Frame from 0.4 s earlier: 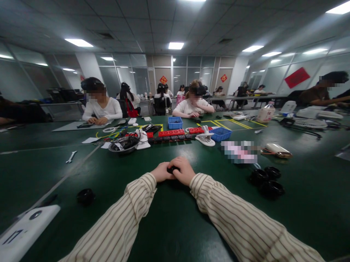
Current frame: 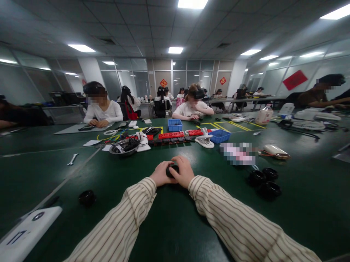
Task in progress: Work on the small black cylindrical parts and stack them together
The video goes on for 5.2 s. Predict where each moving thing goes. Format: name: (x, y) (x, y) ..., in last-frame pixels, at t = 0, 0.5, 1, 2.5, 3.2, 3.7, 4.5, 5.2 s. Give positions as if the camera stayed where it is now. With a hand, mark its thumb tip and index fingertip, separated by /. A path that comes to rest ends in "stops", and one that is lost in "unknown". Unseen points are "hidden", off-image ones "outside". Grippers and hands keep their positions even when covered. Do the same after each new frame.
left hand: (176, 181)/(174, 165) (175, 179)/(174, 173) (178, 182)/(175, 166) (173, 181)/(174, 174) (175, 179)/(172, 173) (172, 179)/(171, 176) (174, 179)/(172, 176) (175, 179)/(174, 173)
right hand: (171, 169)/(171, 162) (171, 171)/(170, 171) (170, 169)/(171, 165) (171, 173)/(169, 175) (169, 171)/(173, 167) (171, 175)/(169, 175) (172, 175)/(170, 176) (168, 171)/(171, 169)

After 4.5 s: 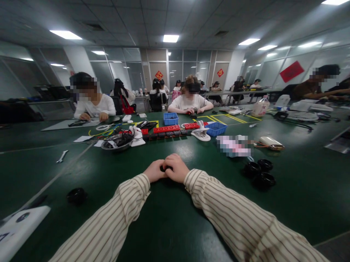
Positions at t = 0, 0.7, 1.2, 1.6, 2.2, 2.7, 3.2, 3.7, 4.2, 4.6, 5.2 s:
right hand: (167, 169)/(165, 170) (163, 166)/(166, 164) (165, 167)/(162, 159) (163, 165)/(167, 160) (165, 169)/(162, 167) (164, 165)/(167, 160) (164, 170)/(161, 166) (163, 167)/(166, 162) (163, 168)/(162, 164) (164, 163)/(166, 163) (162, 169)/(162, 169)

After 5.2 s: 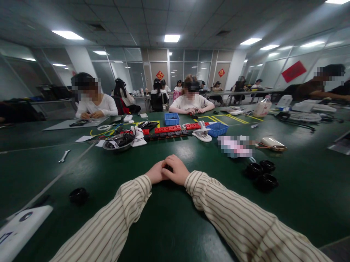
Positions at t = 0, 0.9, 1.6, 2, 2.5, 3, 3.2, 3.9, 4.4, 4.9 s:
left hand: (172, 176)/(174, 167) (172, 176)/(173, 165) (171, 175)/(168, 167) (170, 175)/(170, 170) (170, 178)/(169, 171) (172, 176)/(170, 166) (172, 172)/(169, 162) (168, 180)/(172, 170) (171, 174)/(170, 169) (171, 181)/(174, 171)
right hand: (163, 169)/(164, 170) (164, 169)/(163, 169) (164, 165)/(166, 163) (164, 165)/(163, 165) (162, 170)/(165, 165) (163, 166)/(163, 164) (163, 164)/(166, 163) (162, 173)/(164, 168) (165, 163)/(168, 163) (164, 171)/(165, 170)

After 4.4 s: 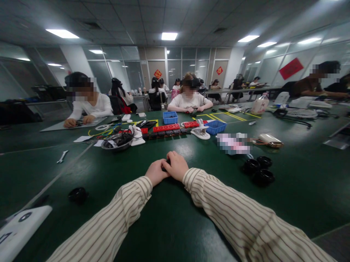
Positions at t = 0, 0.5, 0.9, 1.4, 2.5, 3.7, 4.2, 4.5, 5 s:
left hand: (170, 172)/(169, 167) (170, 179)/(173, 169) (174, 175)/(169, 167) (167, 178)/(170, 170) (167, 172)/(169, 162) (171, 162)/(164, 161) (167, 166)/(172, 160) (170, 162)/(166, 160) (167, 169)/(174, 162)
right hand: (163, 161)/(167, 161) (163, 169)/(164, 168) (164, 160)/(168, 162) (169, 168)/(161, 168) (167, 179)/(167, 168) (164, 172)/(168, 168) (168, 174)/(166, 164) (164, 171)/(168, 165) (169, 177)/(164, 168)

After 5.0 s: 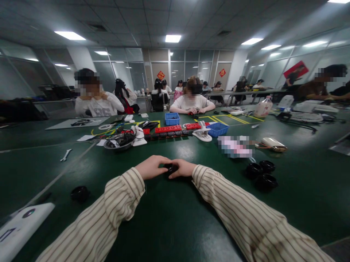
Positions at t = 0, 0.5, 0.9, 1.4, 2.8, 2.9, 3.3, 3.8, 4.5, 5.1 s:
small black cylindrical part: (172, 169) (169, 165) (170, 168) (172, 165) (170, 162) (170, 162) (168, 162) (169, 162) (165, 163) (165, 162)
left hand: (168, 170)/(176, 163) (172, 164)/(167, 163) (166, 168)/(174, 162) (172, 161)/(167, 158) (174, 155)/(162, 156) (172, 151)/(161, 154) (163, 154)/(158, 164) (157, 150)/(151, 141) (171, 170)/(168, 161) (168, 170)/(168, 161)
right hand: (169, 179)/(165, 169) (164, 173)/(168, 168) (166, 176)/(164, 165) (165, 170)/(168, 167) (165, 168)/(172, 163) (165, 168)/(172, 163) (170, 155)/(171, 157) (177, 150)/(178, 160) (165, 155)/(167, 151) (164, 160)/(164, 157)

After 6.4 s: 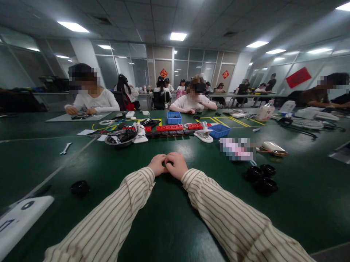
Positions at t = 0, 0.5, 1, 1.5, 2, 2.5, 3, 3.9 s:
right hand: (168, 163)/(166, 164) (167, 156)/(170, 155) (168, 161)/(167, 163) (168, 156)/(169, 156) (167, 160)/(165, 162) (166, 158)/(170, 154) (166, 160)/(166, 152) (168, 160)/(165, 156)

